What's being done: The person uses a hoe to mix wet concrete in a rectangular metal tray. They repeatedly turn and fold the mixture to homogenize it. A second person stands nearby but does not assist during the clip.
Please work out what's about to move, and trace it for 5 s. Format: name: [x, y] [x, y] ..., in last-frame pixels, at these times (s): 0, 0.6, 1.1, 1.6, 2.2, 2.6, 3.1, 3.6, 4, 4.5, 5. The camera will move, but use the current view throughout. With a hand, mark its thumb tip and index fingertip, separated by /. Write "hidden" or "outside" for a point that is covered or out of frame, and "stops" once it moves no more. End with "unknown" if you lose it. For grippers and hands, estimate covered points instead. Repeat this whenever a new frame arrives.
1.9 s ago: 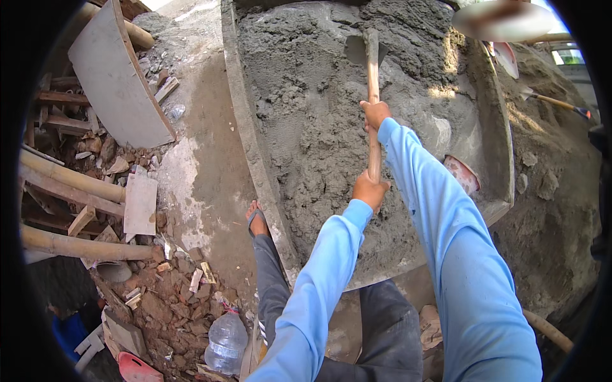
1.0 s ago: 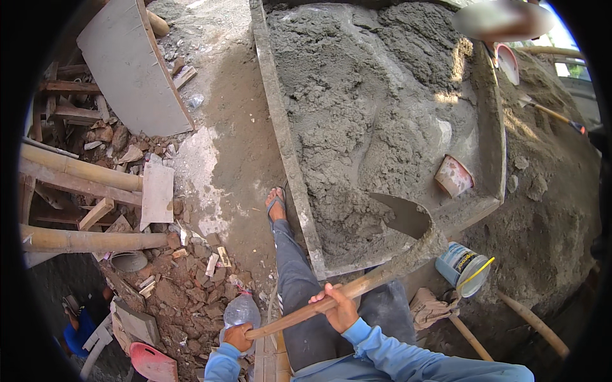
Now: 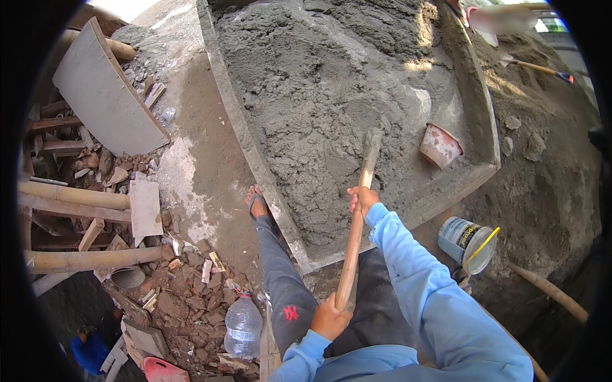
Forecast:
wooden-handled hoe: [361, 205] [307, 250] [398, 193] [324, 273] [341, 210] [319, 204] [300, 287] [327, 226] [349, 80] [253, 81] [306, 210]
left hand: [347, 312]/[337, 302] [236, 326]/[236, 320] [354, 289]/[346, 276] [221, 325]/[223, 317] [273, 301]/[271, 289] [301, 297]/[291, 286] [205, 335]/[205, 328] [238, 284]/[232, 277] [307, 208]/[296, 191] [274, 160]/[267, 158] [281, 323]/[276, 311]
right hand: [349, 190]/[352, 192] [303, 237]/[305, 239] [391, 181]/[390, 182] [320, 258]/[322, 262] [333, 201]/[334, 202] [319, 185]/[316, 186] [287, 282]/[293, 280] [327, 212]/[328, 213] [336, 66]/[340, 71] [250, 82]/[260, 85] [294, 207]/[298, 209]

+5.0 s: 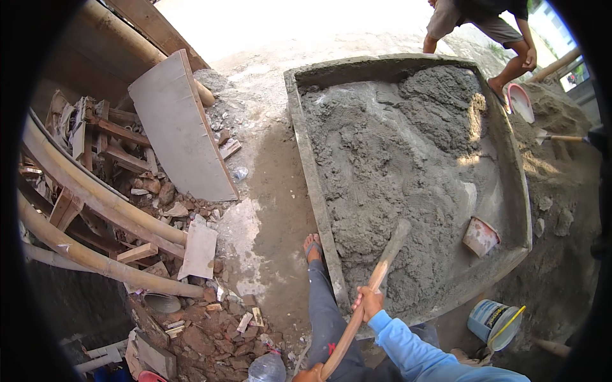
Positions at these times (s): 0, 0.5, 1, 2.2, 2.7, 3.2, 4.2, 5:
wooden-handled hoe: [369, 291] [351, 154] [340, 176] [388, 140] [393, 199] [383, 295] [429, 239] [379, 351]
left hand: [328, 378]/[325, 369] [320, 245]/[317, 234] [329, 246]/[325, 239] [359, 213]/[355, 203] [384, 265]/[379, 258] [339, 378]/[336, 368] [414, 301]/[409, 293] [245, 375]/[255, 366]
right hand: [358, 287]/[361, 289] [351, 141]/[351, 151] [338, 164]/[338, 177] [386, 134]/[386, 142] [386, 188]/[393, 192] [373, 291]/[378, 289] [423, 227]/[421, 237] [377, 333]/[373, 340]

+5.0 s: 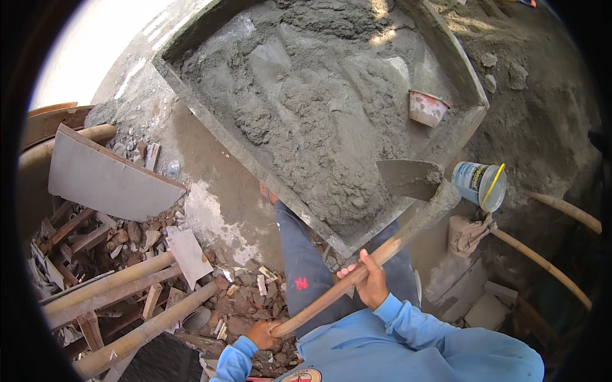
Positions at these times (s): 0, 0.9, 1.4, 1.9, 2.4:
wooden-handled hoe: [368, 266] [371, 187] [337, 265] [375, 213] [374, 229]
left hand: [280, 341]/[282, 328] [360, 266]/[354, 258] [243, 315]/[245, 305] [304, 289]/[300, 280] [350, 307]/[343, 295]
right hand: [355, 254]/[355, 261] [366, 165]/[365, 166] [331, 257]/[332, 259] [368, 204]/[368, 206] [366, 211]/[364, 213]

